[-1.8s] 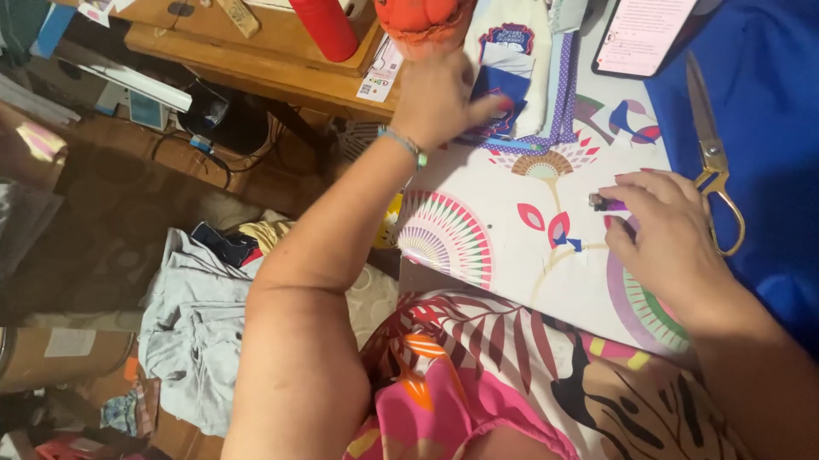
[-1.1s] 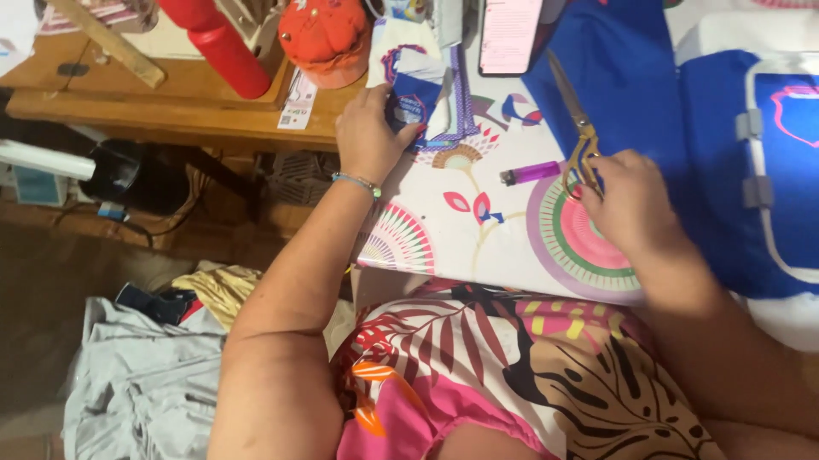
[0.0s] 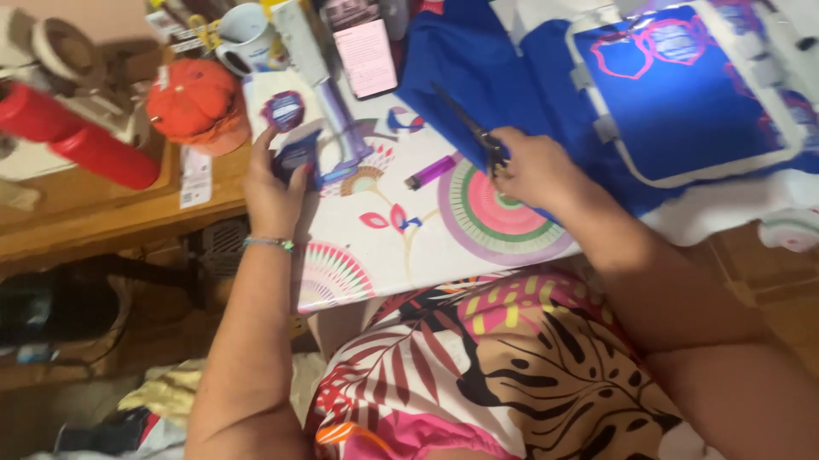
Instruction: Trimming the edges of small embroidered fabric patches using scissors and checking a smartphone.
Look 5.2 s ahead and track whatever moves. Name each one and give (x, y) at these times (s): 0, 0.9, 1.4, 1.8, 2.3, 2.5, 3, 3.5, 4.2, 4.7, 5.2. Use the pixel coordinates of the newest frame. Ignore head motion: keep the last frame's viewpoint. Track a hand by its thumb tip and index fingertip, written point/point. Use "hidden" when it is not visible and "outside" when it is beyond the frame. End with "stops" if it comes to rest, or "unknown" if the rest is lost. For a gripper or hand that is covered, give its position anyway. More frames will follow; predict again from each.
gold-handled scissors: (484, 138) (408, 106) (458, 77) (455, 70) (470, 58) (461, 61) (444, 77) (455, 65) (401, 130) stops
blue embroidered patch with white backing: (296, 156) (387, 190) (409, 149) (408, 147) (416, 131) (408, 136) (417, 164) (395, 133) (338, 115) (335, 113) (329, 113)
small blue embroidered patch: hidden hidden (338, 176) (316, 152) (309, 158) stops
left hand: (307, 166)/(274, 126) (379, 207)/(364, 180) (315, 190)/(314, 163) (322, 154)/(301, 125) (405, 152)/(409, 146) (396, 140)/(396, 150) (411, 168)/(423, 171) (394, 136)/(400, 136) (336, 108)/(340, 109) (335, 111)/(339, 106) (329, 109)/(333, 103)
right hand: (498, 179)/(494, 136) (412, 169)/(420, 123) (432, 130)/(455, 91) (434, 131)/(455, 93) (440, 114)/(466, 74) (436, 119)/(459, 78) (428, 127)/(439, 93) (439, 120)/(447, 89) (423, 184)/(417, 161) (420, 180)/(416, 163) (427, 184)/(425, 168)

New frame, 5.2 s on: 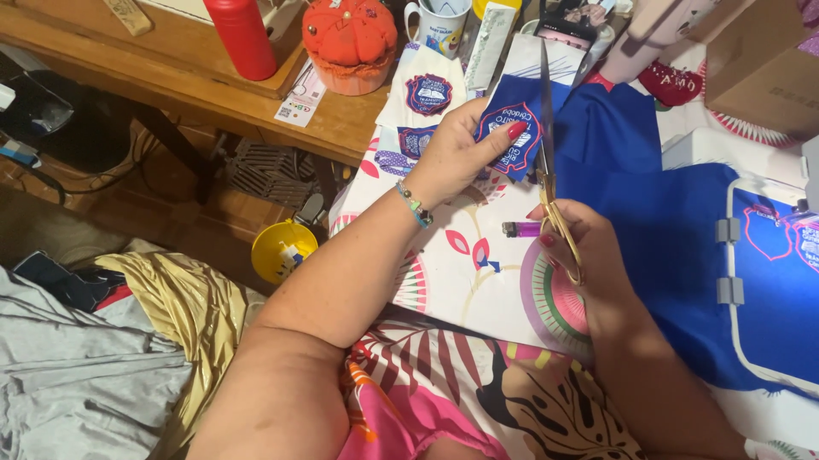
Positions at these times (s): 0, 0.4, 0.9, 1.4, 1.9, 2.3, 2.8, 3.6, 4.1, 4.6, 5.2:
gold-handled scissors: (548, 176) (542, 182) (543, 190) (557, 269) (549, 305) (548, 309) (548, 310) (547, 315) (552, 320) (547, 313) (544, 312)
blue embroidered patch with white backing: (514, 132) (505, 134) (509, 162) (515, 233) (512, 276) (511, 282) (511, 284) (501, 283) (503, 284) (507, 290) (507, 295)
left hand: (519, 128)/(522, 125) (514, 125)/(511, 112) (517, 156)/(505, 156) (529, 231)/(535, 216) (521, 271)/(513, 273) (520, 277)/(508, 281) (521, 279)/(515, 281) (512, 275)/(511, 278) (510, 271)/(505, 275) (515, 275)/(510, 277) (513, 281)/(513, 281)
right hand: (539, 240)/(537, 222) (534, 245)/(536, 226) (541, 241)/(537, 231) (565, 334)/(558, 300) (556, 366)/(544, 336) (548, 369)/(544, 342) (549, 366)/(547, 348) (555, 375)/(551, 354) (561, 379)/(552, 351) (551, 373)/(548, 350) (554, 373)/(542, 346)

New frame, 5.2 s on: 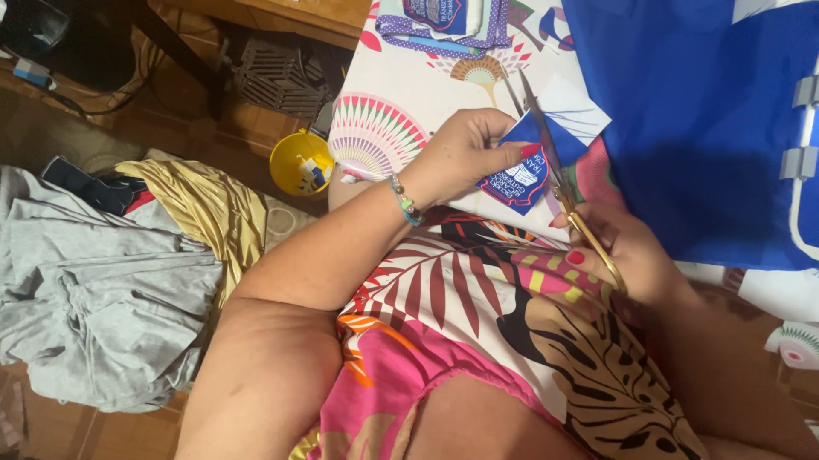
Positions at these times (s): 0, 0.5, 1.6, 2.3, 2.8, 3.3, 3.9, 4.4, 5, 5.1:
blue embroidered patch with white backing: (521, 169) (524, 168) (528, 167) (524, 118) (523, 127) (520, 130) (518, 127) (523, 128) (529, 133) (534, 133)
left hand: (527, 152)/(528, 153) (533, 150)/(527, 156) (535, 147)/(539, 150) (535, 136)/(530, 132) (534, 147)/(534, 137) (532, 150)/(529, 150) (533, 145)/(530, 142) (540, 148)/(538, 135) stops
right hand: (568, 254)/(558, 227) (562, 256)/(555, 231) (557, 244)/(551, 221) (568, 241)/(558, 223) (584, 247)/(557, 227) (572, 246)/(555, 227) (569, 250)/(555, 233) (575, 241)/(548, 227) stops

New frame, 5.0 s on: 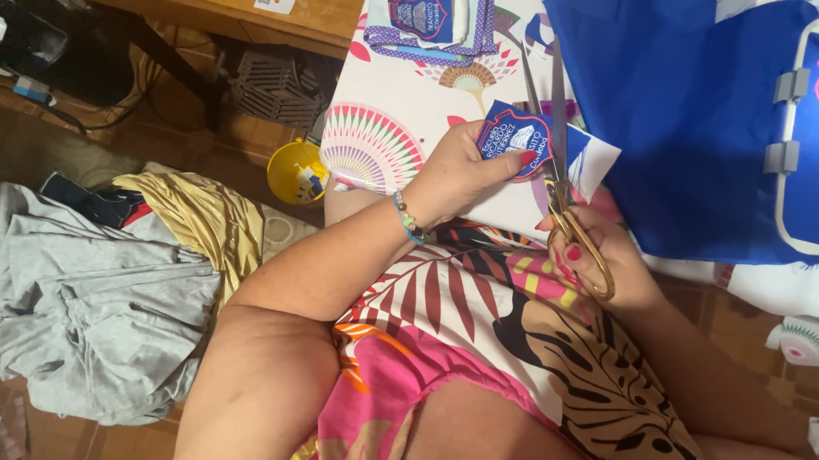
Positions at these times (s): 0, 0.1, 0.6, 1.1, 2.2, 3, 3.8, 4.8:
gold-handled scissors: (557, 189) (561, 190) (555, 193) (554, 190) (560, 196) (561, 206) (559, 200) (559, 210)
blue embroidered patch with white backing: (516, 141) (520, 141) (512, 140) (515, 141) (513, 150) (508, 155) (515, 159) (510, 165)
left hand: (534, 159)/(533, 146) (530, 156)/(527, 144) (528, 144)/(526, 131) (526, 142)/(524, 132) (533, 154)/(535, 140) (520, 161)/(520, 158) (534, 158)/(536, 151) (527, 168)/(531, 166)
right hand: (567, 244)/(544, 223) (568, 243)/(547, 226) (561, 250)/(543, 233) (555, 246)/(539, 228) (560, 251)/(553, 240) (565, 280)/(557, 248) (566, 256)/(553, 241) (564, 270)/(557, 247)

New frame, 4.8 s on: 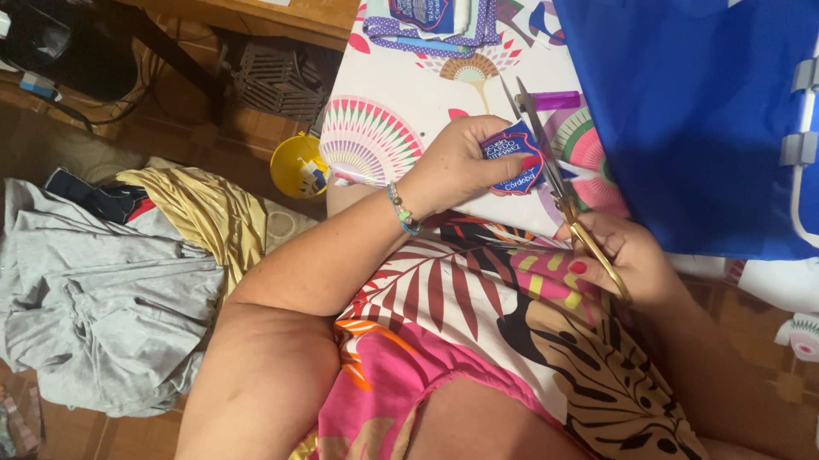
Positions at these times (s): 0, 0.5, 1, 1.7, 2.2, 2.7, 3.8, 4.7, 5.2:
gold-handled scissors: (564, 204) (568, 203) (562, 192) (556, 182) (556, 183) (558, 190) (552, 188) (558, 183) (553, 188)
blue embroidered patch with white backing: (513, 158) (516, 153) (514, 140) (509, 135) (511, 139) (506, 143) (512, 149) (520, 146) (517, 159)
left hand: (531, 161)/(534, 159) (523, 169)/(519, 138) (522, 152)/(520, 126) (519, 133)/(527, 124) (524, 140)/(529, 129) (519, 143)/(529, 140) (523, 149)/(534, 143) (521, 140)/(527, 123) (531, 144)/(520, 149)
right hand: (569, 265)/(562, 242) (570, 268)/(564, 245) (560, 253)/(555, 228) (562, 245)/(547, 222) (560, 246)/(547, 220) (564, 253)/(550, 231) (557, 251)/(546, 226) (562, 247)/(549, 221) (559, 247)/(542, 220)

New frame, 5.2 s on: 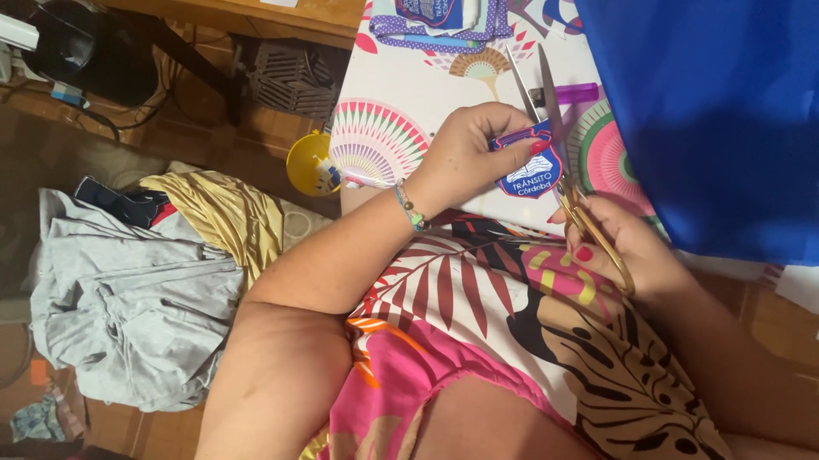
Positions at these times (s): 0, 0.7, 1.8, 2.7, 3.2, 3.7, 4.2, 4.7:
blue embroidered patch with white backing: (527, 161) (544, 156) (512, 143) (519, 155) (509, 157) (505, 155) (509, 112) (526, 123)
left hand: (542, 145)/(531, 150) (550, 141)/(547, 145) (527, 122)/(523, 121) (533, 138)/(528, 142) (526, 147)/(523, 143) (521, 146)/(519, 140) (501, 120)/(506, 101) (537, 142)/(539, 148)
right hand: (574, 250)/(556, 220) (578, 238)/(561, 213) (569, 247)/(557, 215) (575, 243)/(559, 219) (565, 255)/(563, 230) (563, 261)/(564, 235) (569, 254)/(566, 236) (574, 254)/(558, 223)

